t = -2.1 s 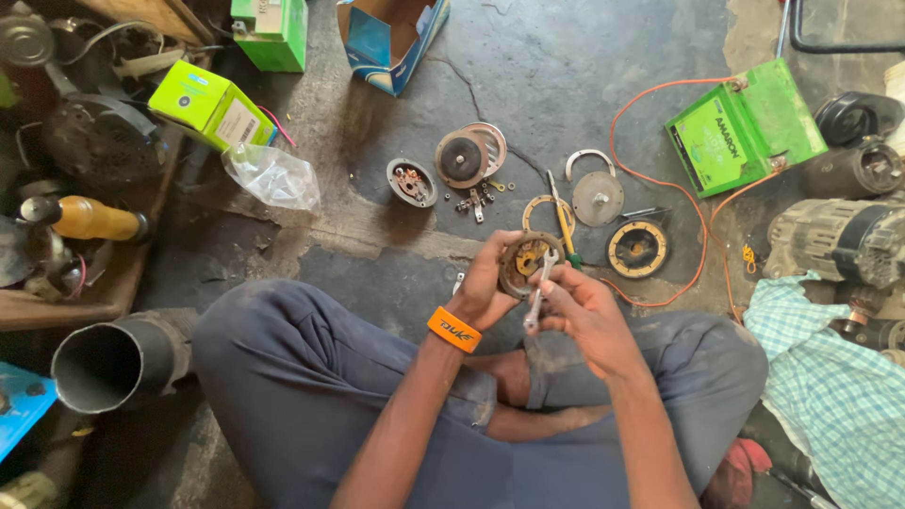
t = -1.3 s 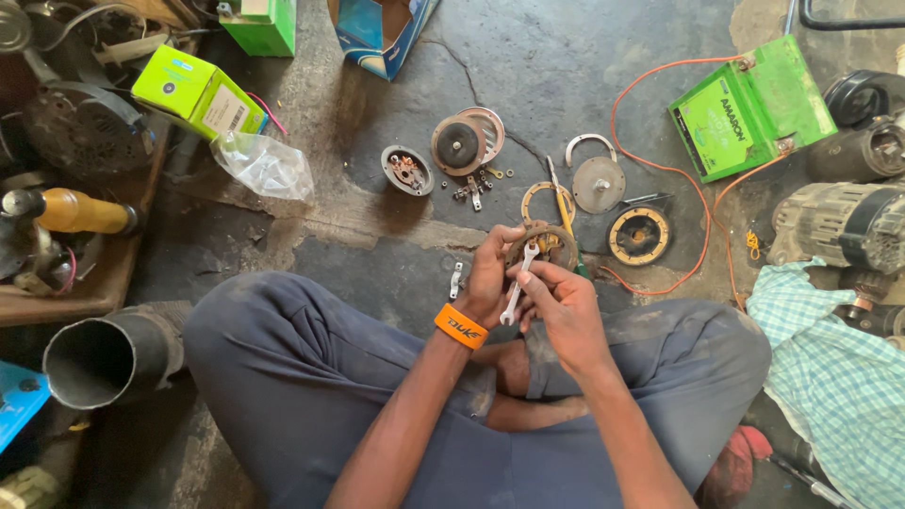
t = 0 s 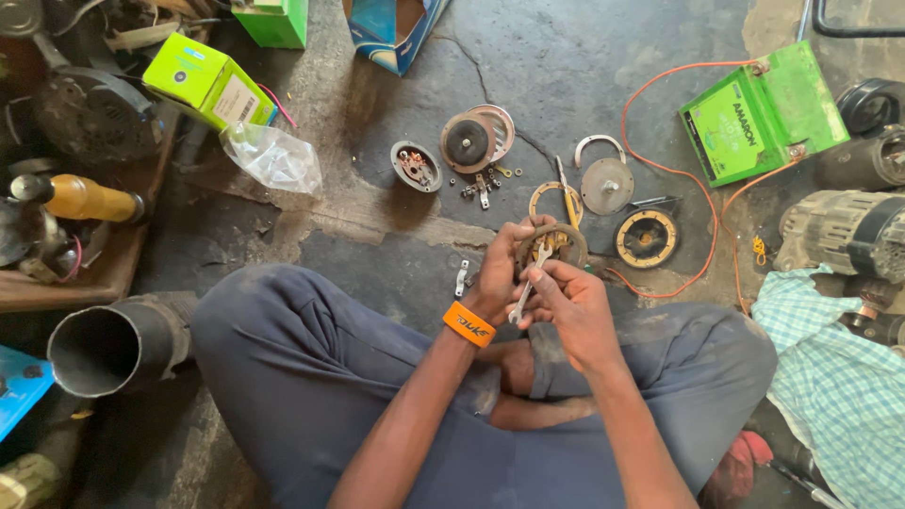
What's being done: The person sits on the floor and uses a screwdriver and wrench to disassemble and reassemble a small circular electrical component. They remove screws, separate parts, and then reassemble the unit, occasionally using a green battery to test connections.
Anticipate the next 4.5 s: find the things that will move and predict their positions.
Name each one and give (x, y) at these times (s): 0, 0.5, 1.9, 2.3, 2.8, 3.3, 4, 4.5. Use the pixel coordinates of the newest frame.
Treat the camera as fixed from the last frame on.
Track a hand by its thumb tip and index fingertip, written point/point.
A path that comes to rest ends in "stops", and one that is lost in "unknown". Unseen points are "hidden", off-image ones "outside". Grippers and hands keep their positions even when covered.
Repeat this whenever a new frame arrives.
small silver open-end wrench: (529, 286) (527, 284) (567, 265) (575, 260) (570, 262) (573, 259) (577, 265) (580, 266)
left hand: (523, 228)/(550, 228) (524, 228)/(554, 225) (534, 222)/(561, 240) (541, 217)/(564, 238) (543, 220)/(542, 249) (538, 211)/(557, 245) (529, 218)/(543, 261) (529, 216)/(539, 260)
right hand: (536, 271)/(523, 281) (536, 271)/(519, 278) (564, 267)/(549, 262) (574, 265)/(561, 257) (572, 267)/(568, 260) (572, 266)/(559, 261) (573, 266)/(574, 253) (572, 267)/(569, 255)

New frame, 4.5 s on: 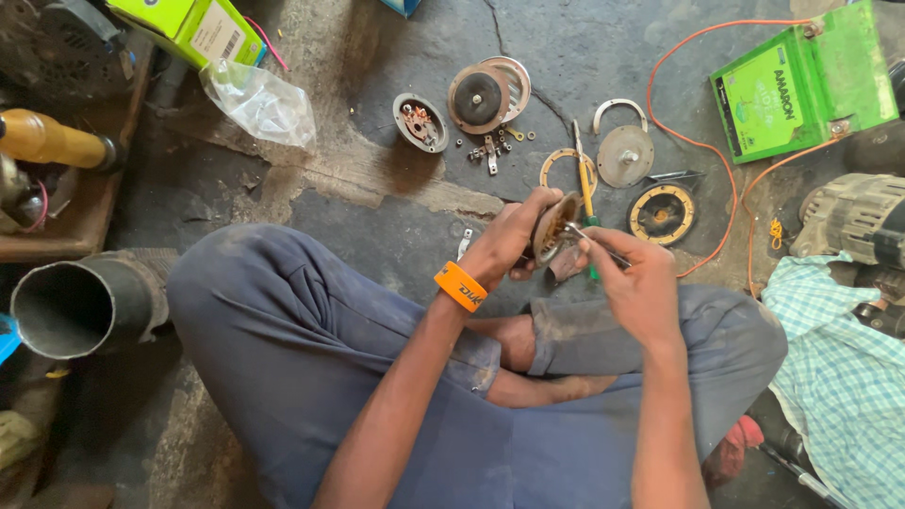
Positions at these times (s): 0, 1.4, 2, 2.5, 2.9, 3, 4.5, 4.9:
rusty round horn housing with yellow insert: (554, 229) (581, 226) (571, 226) (563, 227) (560, 226) stops
small silver open-end wrench: (594, 245) (606, 248) (599, 227) (591, 232) (590, 236) (591, 232) (586, 224) (594, 241)
left hand: (543, 188)/(551, 236) (562, 246)/(607, 187) (564, 194)/(581, 208) (571, 197)/(565, 216) (578, 206)/(559, 212) (576, 208)/(560, 209) (562, 199)/(558, 205) (566, 204)/(556, 209)
right hand: (586, 245)/(583, 232) (606, 243)/(583, 250) (593, 234)/(578, 224) (588, 237)/(590, 228) (592, 233)/(581, 236) (592, 233)/(584, 232) (589, 226)/(575, 228) (581, 235)/(580, 233)

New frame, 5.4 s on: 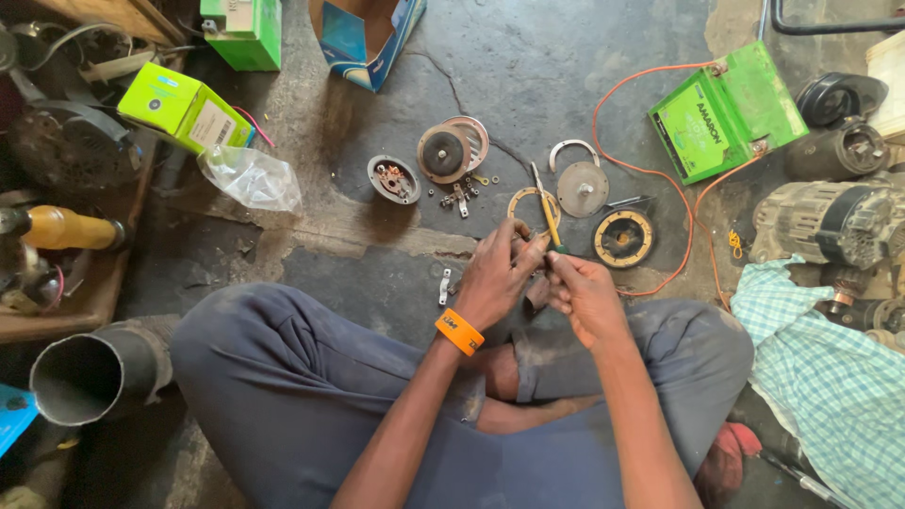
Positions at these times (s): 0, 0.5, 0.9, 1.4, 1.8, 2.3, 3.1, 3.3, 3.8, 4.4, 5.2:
rusty round horn housing with yellow insert: (527, 250) (525, 258) (528, 257) (545, 254) stops
small silver open-end wrench: (553, 263) (559, 265) (551, 258) (581, 266) (573, 277) (571, 271) (568, 261) (568, 262) (568, 284) (558, 283) (556, 259)
left hand: (540, 241)/(523, 236) (519, 228)/(524, 243) (528, 234)/(525, 242) (566, 274)/(551, 227) (559, 267)/(551, 236) (534, 260)/(541, 235) (534, 239)/(545, 246) (534, 238)/(544, 241) (523, 229)/(538, 233) (528, 236)/(546, 234) (532, 238)/(546, 239)
right hand: (555, 257)/(548, 268) (547, 262)/(547, 253) (551, 259)/(544, 263) (569, 257)/(563, 247) (574, 258)/(559, 275) (564, 261)/(559, 273) (563, 257)/(561, 252) (565, 259)/(565, 253) (565, 260)/(551, 271) (563, 256)/(548, 266) (552, 258)/(542, 259)

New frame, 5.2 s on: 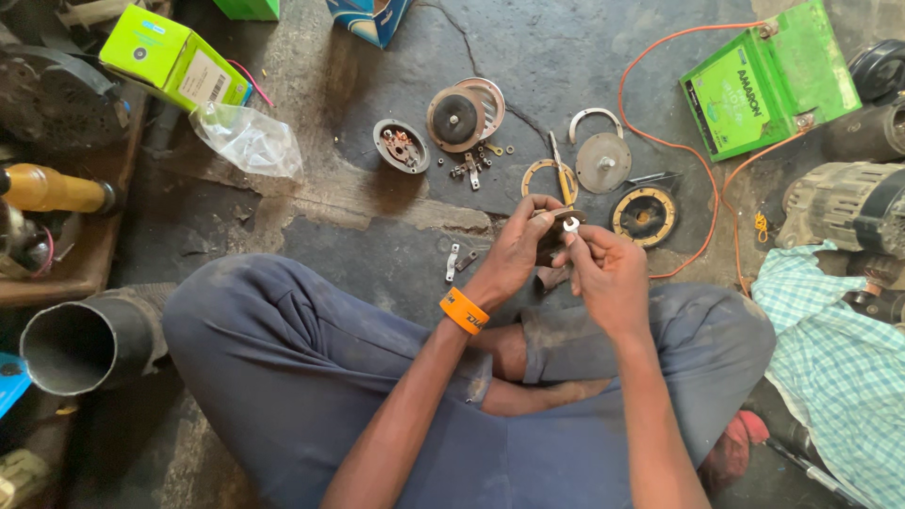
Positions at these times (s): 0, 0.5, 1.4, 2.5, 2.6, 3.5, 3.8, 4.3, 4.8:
rusty round horn housing with yellow insert: (557, 233) (554, 233) (562, 224) (559, 225) (558, 225) (538, 224) (542, 224) (554, 225) (568, 228)
small silver open-end wrench: (573, 236) (571, 239) (611, 232) (606, 233) (604, 233) (574, 249) (561, 244) (604, 226) (605, 244)
left hand: (548, 213)/(562, 215) (548, 216)/(550, 214) (562, 223)/(556, 205) (562, 224)/(557, 213) (558, 224)/(554, 214) (510, 200)/(532, 202) (520, 199)/(539, 205) (551, 213)/(557, 205) (580, 237)/(568, 204)
right hand: (568, 235)/(557, 235) (580, 245)/(576, 233) (578, 226)/(573, 221) (576, 227)/(571, 226) (575, 226)/(572, 225) (546, 247)/(554, 235) (549, 242)/(558, 235) (580, 223)/(572, 220) (594, 222)/(586, 217)

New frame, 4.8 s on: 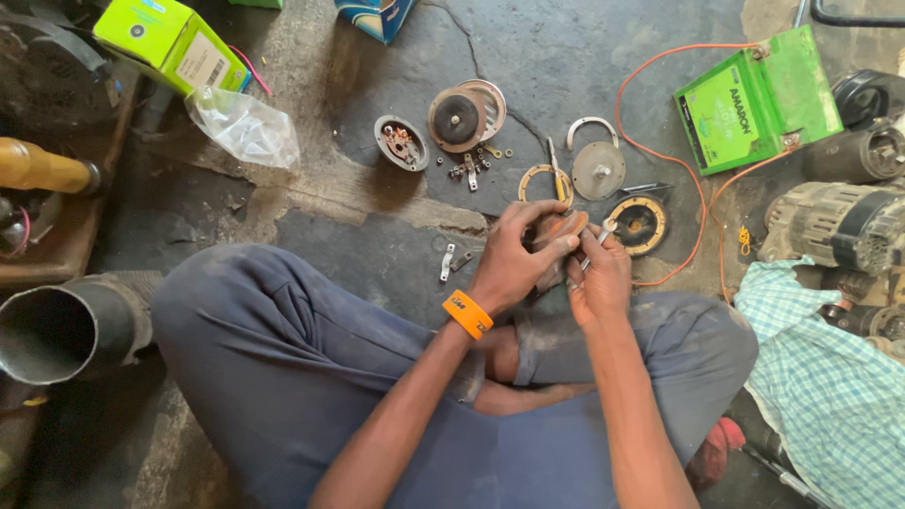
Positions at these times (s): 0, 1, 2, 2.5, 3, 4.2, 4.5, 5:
rusty round horn housing with yellow insert: (560, 232) (547, 235) (551, 241) (551, 242) (553, 241) (532, 266) (519, 270) (514, 268)
small silver open-end wrench: (594, 249) (615, 252) (618, 243) (610, 239) (616, 252) stops
left hand: (573, 241)/(562, 208) (522, 200)/(554, 215) (521, 193)/(572, 219) (523, 194)/(568, 222) (525, 195)/(565, 220) (533, 226)/(524, 262) (537, 246)/(513, 263) (526, 237)/(505, 228)
right hand: (585, 227)/(577, 222) (613, 222)/(605, 218) (597, 222)/(588, 228) (594, 225)/(578, 222) (598, 222)/(592, 215) (604, 221)/(598, 216) (598, 223)/(591, 219) (613, 219)/(605, 214)

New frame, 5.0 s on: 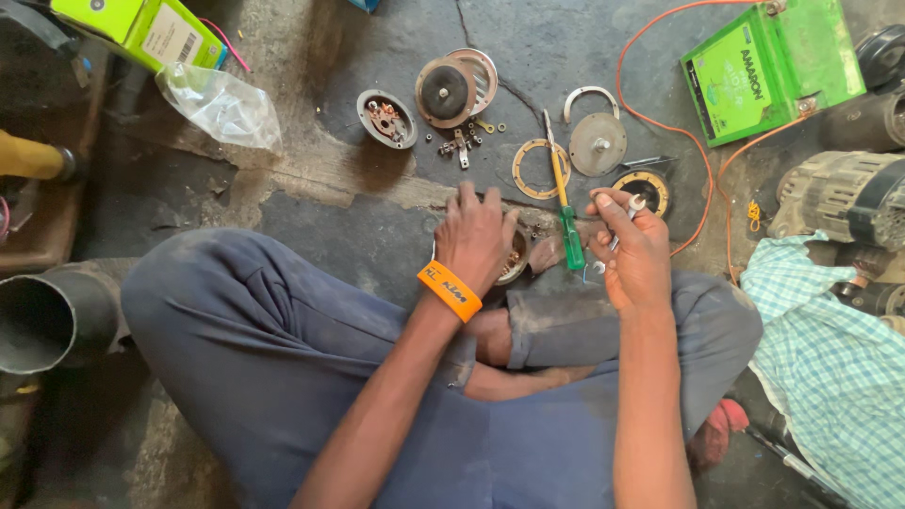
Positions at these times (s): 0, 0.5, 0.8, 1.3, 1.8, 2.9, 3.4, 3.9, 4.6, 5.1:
small silver open-end wrench: (617, 235) (690, 228) (696, 228) (713, 227) (709, 220) (708, 228) (685, 223) (671, 225) (637, 162) (602, 186)
green Amaron battery with orange leads: (771, 71) (771, 71) (771, 71) (771, 71) hidden (606, 131) (602, 143) (601, 145) (603, 150) (601, 154)
left hand: (519, 219)/(497, 210) (544, 261)/(546, 255) (564, 242)/(562, 235) (795, 36)/(799, 9) unknown
right hand: (608, 199)/(599, 194) (702, 189)/(691, 187) (712, 190)/(699, 188) (735, 195)/(724, 192) (737, 189)/(724, 187) (740, 191)/(726, 188) (695, 183)/(683, 181) (673, 188)/(664, 185) (612, 171)/(610, 167) (587, 178)/(589, 159)

